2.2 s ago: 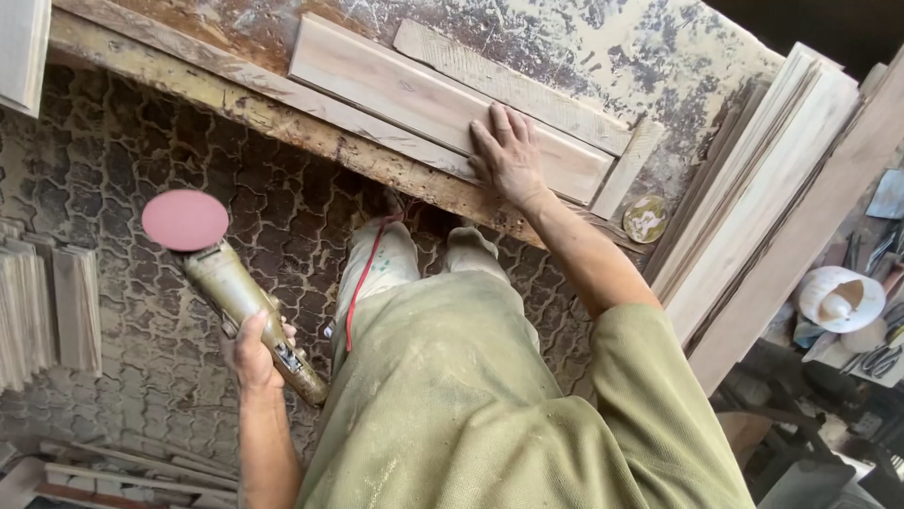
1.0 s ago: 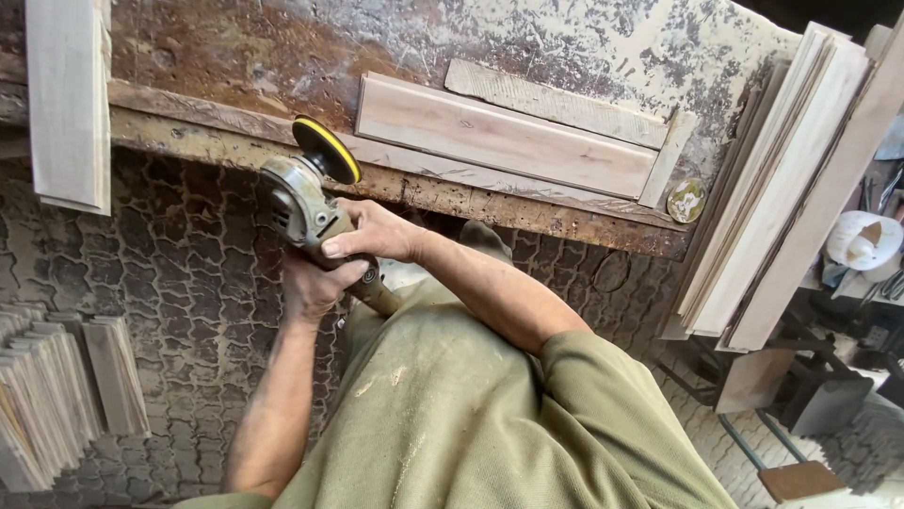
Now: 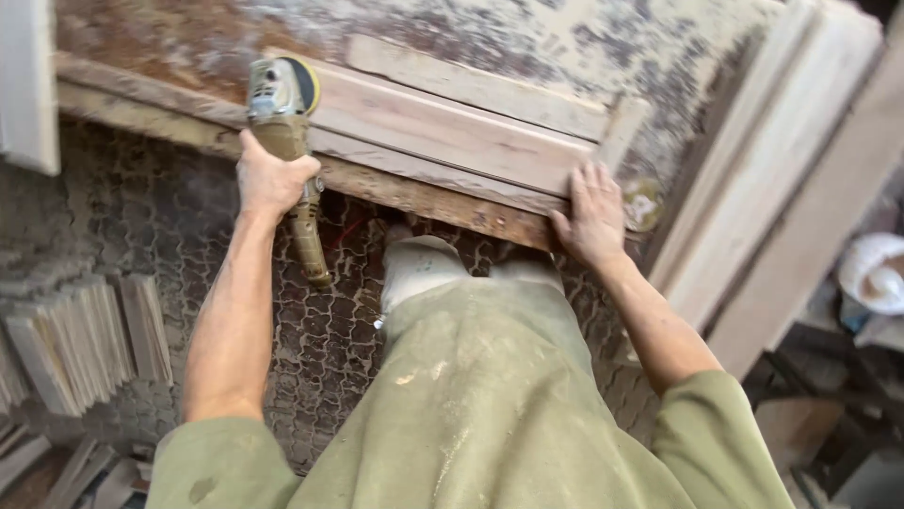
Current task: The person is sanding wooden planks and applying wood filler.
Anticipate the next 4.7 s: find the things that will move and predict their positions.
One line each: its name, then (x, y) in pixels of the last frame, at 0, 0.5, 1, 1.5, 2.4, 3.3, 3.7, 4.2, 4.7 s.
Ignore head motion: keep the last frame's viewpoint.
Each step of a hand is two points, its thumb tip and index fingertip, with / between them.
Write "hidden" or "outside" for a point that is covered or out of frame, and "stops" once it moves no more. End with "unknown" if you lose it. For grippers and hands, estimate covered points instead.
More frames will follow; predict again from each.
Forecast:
angle grinder with sanding disc: (285, 144) (536, 194) (310, 144) (538, 215) (493, 200) (312, 171) (520, 224) (309, 202) (134, 398)
pale wooden plank: (438, 127) (409, 113) (471, 134) (431, 134) (450, 119) (428, 127) (425, 126) (400, 168) (311, 239)
left hand: (313, 164)/(271, 133) (525, 237)/(504, 189) (340, 165)/(284, 133) (523, 254)/(507, 211) (488, 243)/(460, 196) (337, 193)/(289, 167) (503, 263)/(488, 218) (333, 225)/(293, 203) (151, 393)/(136, 379)
right hand: (550, 213)/(573, 167) (614, 199)/(634, 182) (604, 178)/(617, 170) (616, 154)/(617, 163) (609, 158)/(620, 161) (603, 143)/(616, 148) (594, 154)/(617, 164) (521, 148)/(531, 126) (369, 167)/(384, 131)

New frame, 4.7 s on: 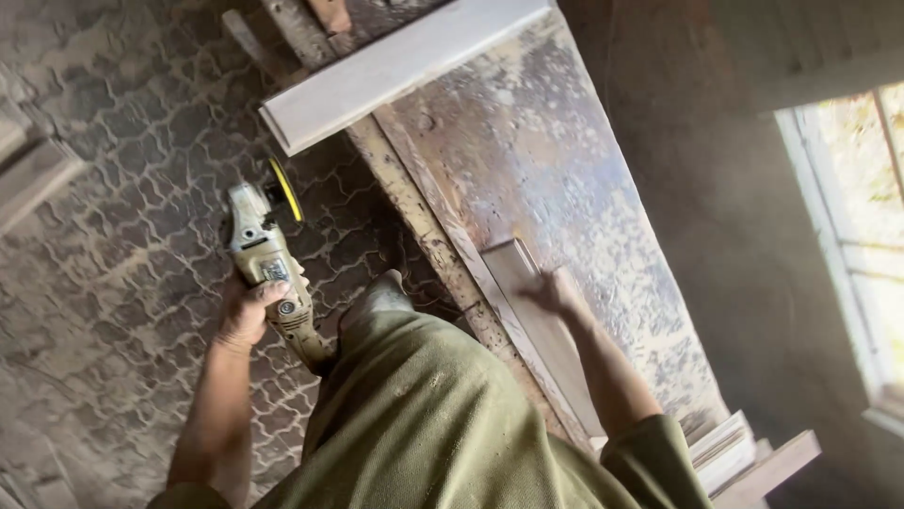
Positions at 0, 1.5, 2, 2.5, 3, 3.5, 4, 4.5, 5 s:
angle grinder with sanding disc: (271, 269) (150, 238) (210, 244) (261, 249) (312, 259) (300, 244) (428, 249) (458, 241) (523, 386)
pale wooden plank: (548, 332) outside (665, 246) (665, 246) (665, 246) (665, 246) (665, 246) (665, 246) hidden
pale wooden plank: (723, 464) (723, 464) (723, 464) outside outside (539, 331) (545, 339) (530, 331) (526, 305)
left hand: (299, 284)/(281, 255) (166, 245)/(158, 231) unknown
right hand: (514, 293)/(536, 284) (420, 64)/(439, 73) (468, 214)/(491, 202) outside outside (507, 358)/(539, 328) (522, 389)/(545, 369) (515, 426)/(546, 423) (551, 455)/(569, 453)

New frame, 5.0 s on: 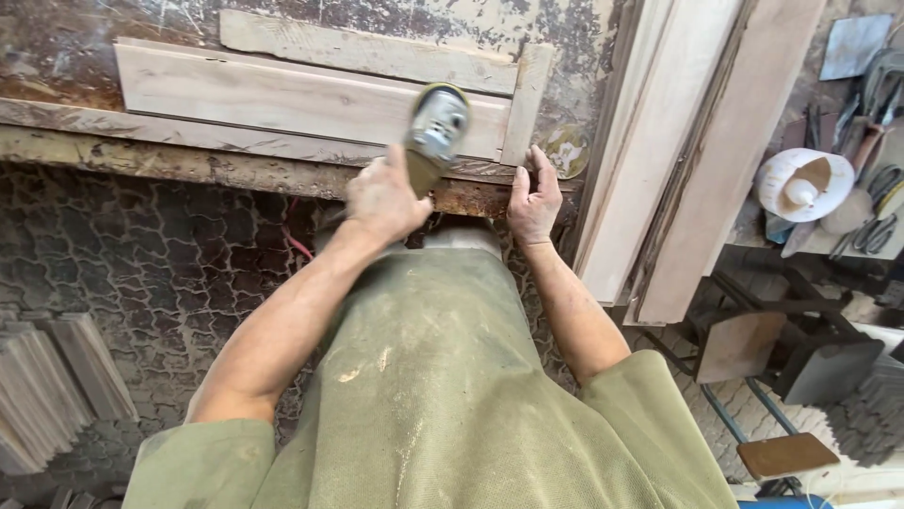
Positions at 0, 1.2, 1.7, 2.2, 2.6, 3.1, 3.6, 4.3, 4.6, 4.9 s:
angle grinder with sanding disc: (424, 158) (473, 169) (188, 164) (483, 174) (287, 168) (313, 193) (400, 180) (161, 365) (159, 365) (216, 339)
pale wooden plank: (314, 102) (338, 99) (353, 106) (345, 104) (356, 103) (351, 106) (351, 101) (291, 146) (239, 147) outside
left hand: (422, 202)/(392, 162) (448, 202)/(427, 175) (224, 184)/(178, 166) (461, 215)/(448, 181) (304, 202)/(257, 173) (330, 225)/(285, 201) (395, 220)/(370, 188) (131, 365)/(156, 358) (143, 372)/(157, 362) (199, 341)/(202, 334)
right hand: (521, 168)/(533, 145) (524, 99)/(529, 108) (522, 105)/(533, 108) (523, 99)/(538, 98) (525, 100)/(545, 102) (521, 104)/(542, 107) (516, 98)/(530, 94) (227, 130)/(238, 98) (265, 142)/(293, 121) outside

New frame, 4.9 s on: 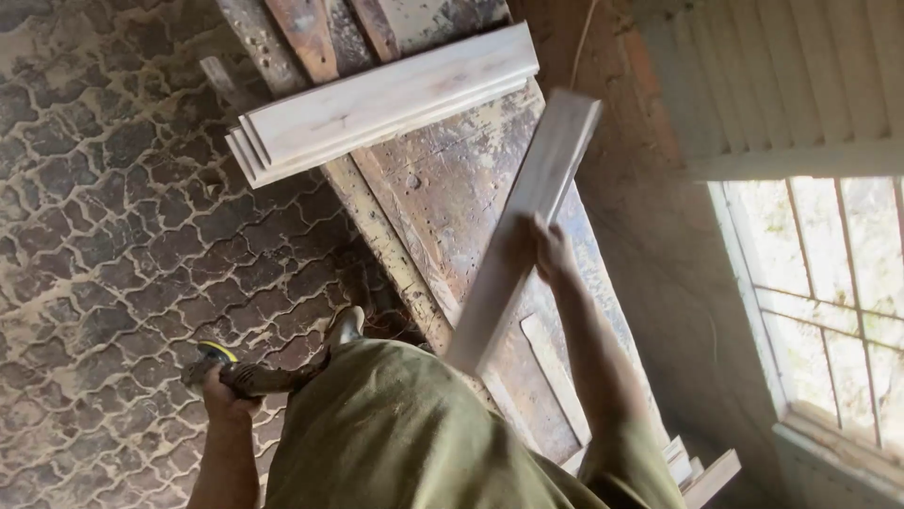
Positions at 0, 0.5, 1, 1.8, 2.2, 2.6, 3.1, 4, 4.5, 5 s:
angle grinder with sanding disc: (240, 378) (194, 393) (289, 356) (362, 402) (349, 418) (367, 393) (495, 354) (553, 493) (495, 368) (526, 412)
pale wooden plank: (523, 233) (418, 110) stops
pale wooden plank: outside outside outside outside (553, 423) (551, 413) (549, 412) (557, 402) (544, 401) (557, 401)
left hand: (226, 363)/(233, 358) (186, 375)/(195, 370) (289, 336)/(282, 340) (371, 378)/(363, 385) (358, 396)/(346, 400) (387, 389)/(368, 362) (491, 383)/(487, 342) outside/(542, 476) (491, 395)/(486, 350) (512, 436)/(515, 394)
right hand: (539, 221)/(532, 231) (446, 156)/(441, 158) outside outside (525, 465)/(559, 430) (528, 449)/(556, 432) (524, 501)/(553, 490) outside (542, 483)/(547, 487) (568, 495)/(564, 496)

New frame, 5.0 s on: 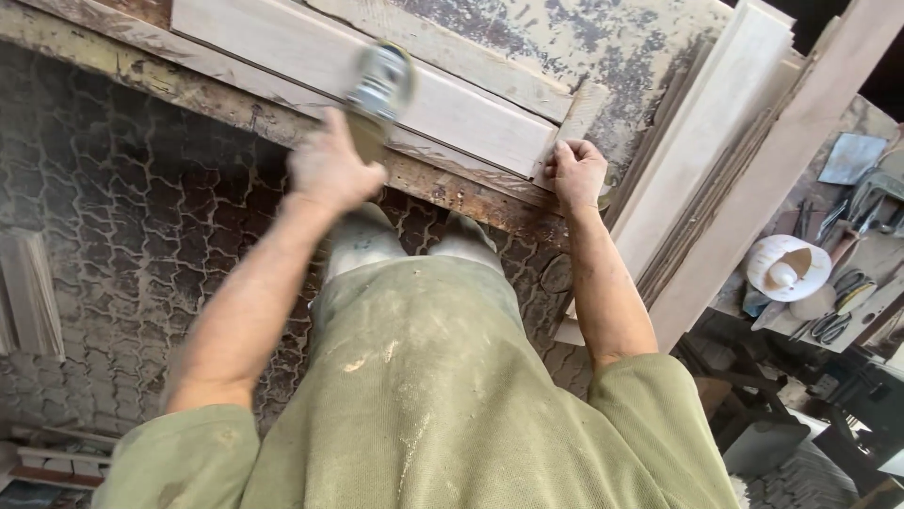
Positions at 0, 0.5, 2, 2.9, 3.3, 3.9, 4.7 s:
angle grinder with sanding disc: (367, 124) (423, 164) (202, 138) (466, 196) (202, 142) (190, 335) (213, 319)
pale wooden plank: (360, 78) (355, 89) (386, 98) (346, 104) (358, 106) (383, 111) outside
left hand: (369, 167)/(331, 119) (412, 207)/(386, 164) (235, 168)/(174, 134) (450, 237)/(432, 202) (235, 166)/(175, 141) (187, 321)/(191, 333) (220, 318)/(228, 315)
right hand: (560, 145)/(557, 149) (546, 139)/(567, 149) (555, 130)/(580, 144) (542, 126)/(556, 138) (435, 124)/(443, 97) (353, 96)/(382, 74) outside

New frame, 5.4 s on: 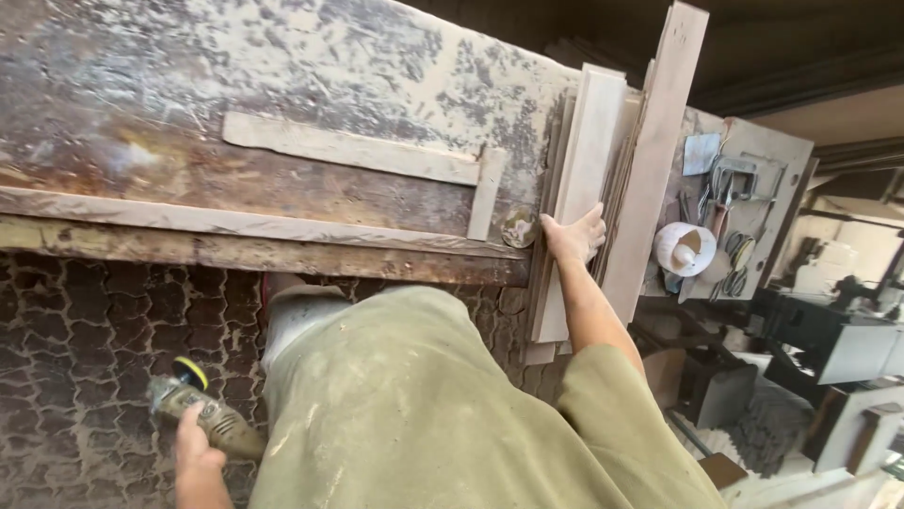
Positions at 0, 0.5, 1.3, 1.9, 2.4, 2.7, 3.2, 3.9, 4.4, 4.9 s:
angle grinder with sanding disc: (201, 410) (238, 401) (129, 308) (204, 249) (415, 243) (296, 241) (228, 244) (234, 260) (324, 252) (333, 264)
pale wooden plank: (582, 201) (428, 200) (271, 178) (277, 199) (277, 199) (291, 201) (285, 204) (304, 210) (283, 209) (294, 209)
left hand: (200, 404)/(207, 407) (244, 388)/(230, 404) (172, 324)/(108, 320) (235, 269)/(176, 245) (410, 282)/(387, 251) (312, 274)/(264, 246) (255, 268)/(194, 243) (258, 281)/(204, 261) (334, 284)/(293, 253) (338, 304)/(308, 281)
right hand: (547, 218)/(603, 204) (424, 220)/(425, 194) (369, 229)/(359, 205) (388, 272)/(390, 250) (449, 265)/(454, 251) (446, 229)/(454, 220) (456, 210)/(458, 214) (452, 207)/(473, 206) (445, 201)/(461, 207) (449, 197)/(465, 201)

